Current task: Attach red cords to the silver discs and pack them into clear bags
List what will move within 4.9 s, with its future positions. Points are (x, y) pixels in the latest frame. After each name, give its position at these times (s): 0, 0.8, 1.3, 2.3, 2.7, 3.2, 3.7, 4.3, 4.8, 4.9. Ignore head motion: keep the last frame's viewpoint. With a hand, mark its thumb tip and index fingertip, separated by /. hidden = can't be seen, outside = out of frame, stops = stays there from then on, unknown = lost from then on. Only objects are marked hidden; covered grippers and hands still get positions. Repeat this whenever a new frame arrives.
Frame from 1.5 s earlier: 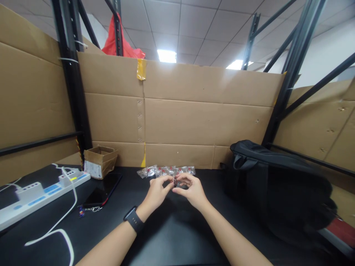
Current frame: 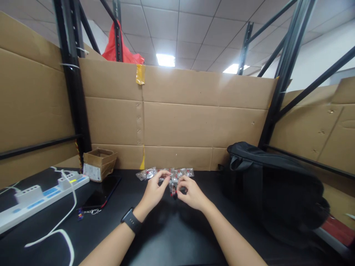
silver disc: (174, 189) (182, 205) (185, 203) (188, 202) (184, 191) (183, 183) (181, 182) (177, 179) (176, 181) (176, 183)
silver disc: (164, 177) (157, 190) (159, 187) (167, 186) (171, 193) (169, 186) (171, 178) (174, 178) (174, 181) (174, 182)
red cord: (174, 193) (185, 201) hidden hidden hidden hidden (169, 176) (172, 180) stops
left hand: (170, 178)/(172, 176) (155, 188)/(159, 183) (157, 184)/(158, 189) (166, 184)/(167, 186) (169, 190)/(170, 191) (168, 184)/(169, 185) (169, 175)/(170, 176) (173, 178)/(176, 179) (176, 180)/(177, 182) (175, 181)/(177, 182)
right hand: (179, 192)/(178, 193) (187, 202)/(185, 201) (187, 203)/(184, 203) (192, 200)/(190, 200) (187, 188)/(188, 191) (186, 181)/(186, 184) (185, 182)/(184, 184) (182, 179)/(181, 181) stops

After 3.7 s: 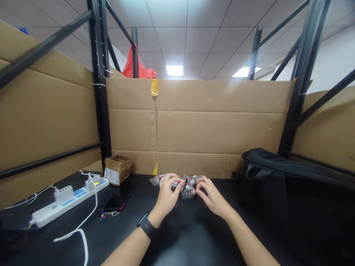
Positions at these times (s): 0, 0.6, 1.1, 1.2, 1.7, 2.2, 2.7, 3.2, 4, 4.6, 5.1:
silver disc: (195, 189) (190, 185) (190, 188) (190, 190) (191, 189) (198, 186) (202, 196) (200, 201) (194, 195) (191, 195) (188, 199)
silver disc: (185, 185) (187, 185) (187, 188) (188, 189) (188, 189) (197, 186) hidden hidden hidden hidden hidden
red cord: (182, 183) (185, 186) (185, 186) (186, 188) (187, 187) (198, 185) (203, 191) (198, 201) hidden hidden hidden
clear plastic bag: (188, 194) (188, 194) hidden hidden hidden (188, 192) (192, 201) (193, 199) (191, 200) (191, 201) (188, 197)
left hand: (182, 182)/(183, 183) (187, 185)/(189, 186) (189, 187)/(190, 189) (189, 187)/(190, 189) (189, 188)/(190, 190) (184, 198)/(186, 181) (191, 213)/(196, 207) (190, 214)/(198, 207) (189, 216)/(200, 209) (186, 214)/(194, 214) (183, 200)/(187, 186)
right hand: (198, 189)/(198, 192) (195, 186)/(194, 188) (194, 187)/(193, 189) (194, 188)/(193, 190) (192, 189)/(188, 183) (195, 190)/(194, 181) (199, 199)/(200, 192) (197, 208)/(198, 203) (195, 199)/(194, 199) (193, 200)/(195, 193) (194, 202)/(193, 200)

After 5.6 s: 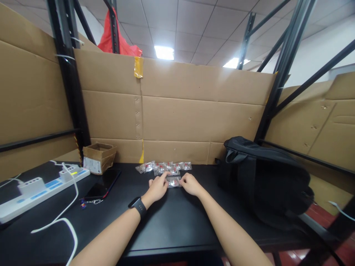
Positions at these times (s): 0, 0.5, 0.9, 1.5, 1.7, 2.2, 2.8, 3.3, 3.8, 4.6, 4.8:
silver disc: (174, 182) (173, 183) (172, 184) (166, 186) (157, 184) (144, 180) (144, 180) (144, 180) (144, 180) (157, 175) (160, 174)
clear plastic bag: (174, 182) (173, 183) (171, 184) (166, 186) (156, 184) (144, 180) (144, 180) (144, 180) (144, 180) (149, 179) (153, 183)
left hand: (167, 182)/(171, 176) (171, 188)/(173, 183) (168, 179)/(169, 181) (166, 187)/(172, 183) (155, 184)/(160, 182) (149, 206)/(149, 194) (148, 211)/(147, 196) (148, 211)/(148, 200) (147, 211)/(148, 200) (150, 186)/(150, 177) (151, 189)/(155, 181)
right hand: (181, 181)/(181, 186) (180, 187)/(174, 181) (177, 182)/(176, 186) (182, 183)/(181, 183) (184, 184)/(182, 184) (197, 203)/(197, 194) (204, 206)/(202, 199) (205, 208)/(202, 203) (204, 208)/(202, 203) (181, 212)/(174, 209) (171, 186)/(167, 185)

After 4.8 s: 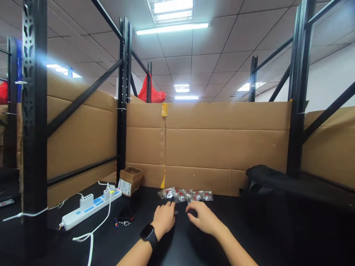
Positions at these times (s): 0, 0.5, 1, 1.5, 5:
silver disc: (181, 201) (189, 199) (191, 208) (187, 199) (169, 204)
clear plastic bag: (174, 211) (189, 201) (191, 208) (188, 199) (127, 188)
left hand: (172, 217)/(175, 208) (195, 205)/(193, 197) (191, 198)/(193, 201) (186, 195)/(185, 192) (157, 153)/(171, 144)
right hand: (192, 216)/(187, 215) (194, 203)/(193, 198) (195, 202)/(196, 202) (197, 201)/(196, 204) (169, 205)/(169, 201)

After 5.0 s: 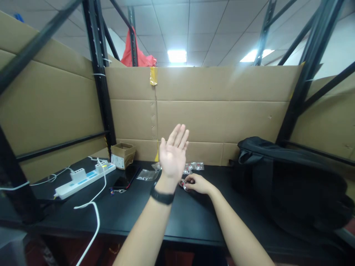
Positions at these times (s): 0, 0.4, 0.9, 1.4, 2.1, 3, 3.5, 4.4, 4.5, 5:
silver disc: (185, 185) (187, 186) (189, 183) (192, 182) (183, 179) (188, 172) (187, 172) (189, 175) stops
red cord: (181, 182) (185, 182) hidden hidden (179, 180) (185, 174) (184, 173) (182, 180) (182, 181) (181, 184)
left hand: (163, 142)/(177, 131) (168, 153)/(175, 151) (184, 186)/(188, 179) (181, 179)/(184, 177) (182, 187)/(185, 167) (185, 176)/(183, 166) (186, 174)/(184, 165) (156, 163)/(157, 164) (153, 164)/(154, 166) (177, 185)/(180, 184)
right hand: (186, 186)/(186, 183) (187, 185)/(186, 181) (190, 189)/(187, 181) (196, 180)/(193, 180) (183, 182)/(180, 178) (185, 173)/(187, 175) (184, 176)/(187, 175) (189, 180)/(188, 175) stops

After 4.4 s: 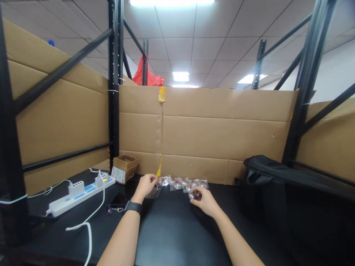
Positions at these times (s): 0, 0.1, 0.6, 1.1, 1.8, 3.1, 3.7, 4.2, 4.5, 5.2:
silver disc: (192, 195) (190, 197) (191, 197) (187, 209) (189, 192) (188, 202) (195, 195) (188, 207) (197, 201) (188, 208)
red cord: (185, 200) (185, 201) (184, 206) (181, 218) (185, 195) (182, 201) (189, 211) (167, 206) (171, 211) (171, 209)
left hand: (157, 180)/(159, 180) (155, 180)/(156, 182) (180, 206)/(183, 205) (177, 219)/(182, 215) (185, 195)/(186, 197) (183, 214)/(185, 201) (190, 213)/(190, 207) (162, 207)/(164, 208) (174, 205)/(177, 207) (179, 196)/(183, 197)
right hand: (192, 201)/(191, 194) (191, 203)/(190, 197) (190, 203)/(189, 196) (187, 216)/(185, 209) (186, 196)/(188, 187) (188, 207)/(186, 202) (194, 201)/(191, 196) (188, 215)/(183, 208) (199, 203)/(196, 196) (190, 205)/(189, 205)

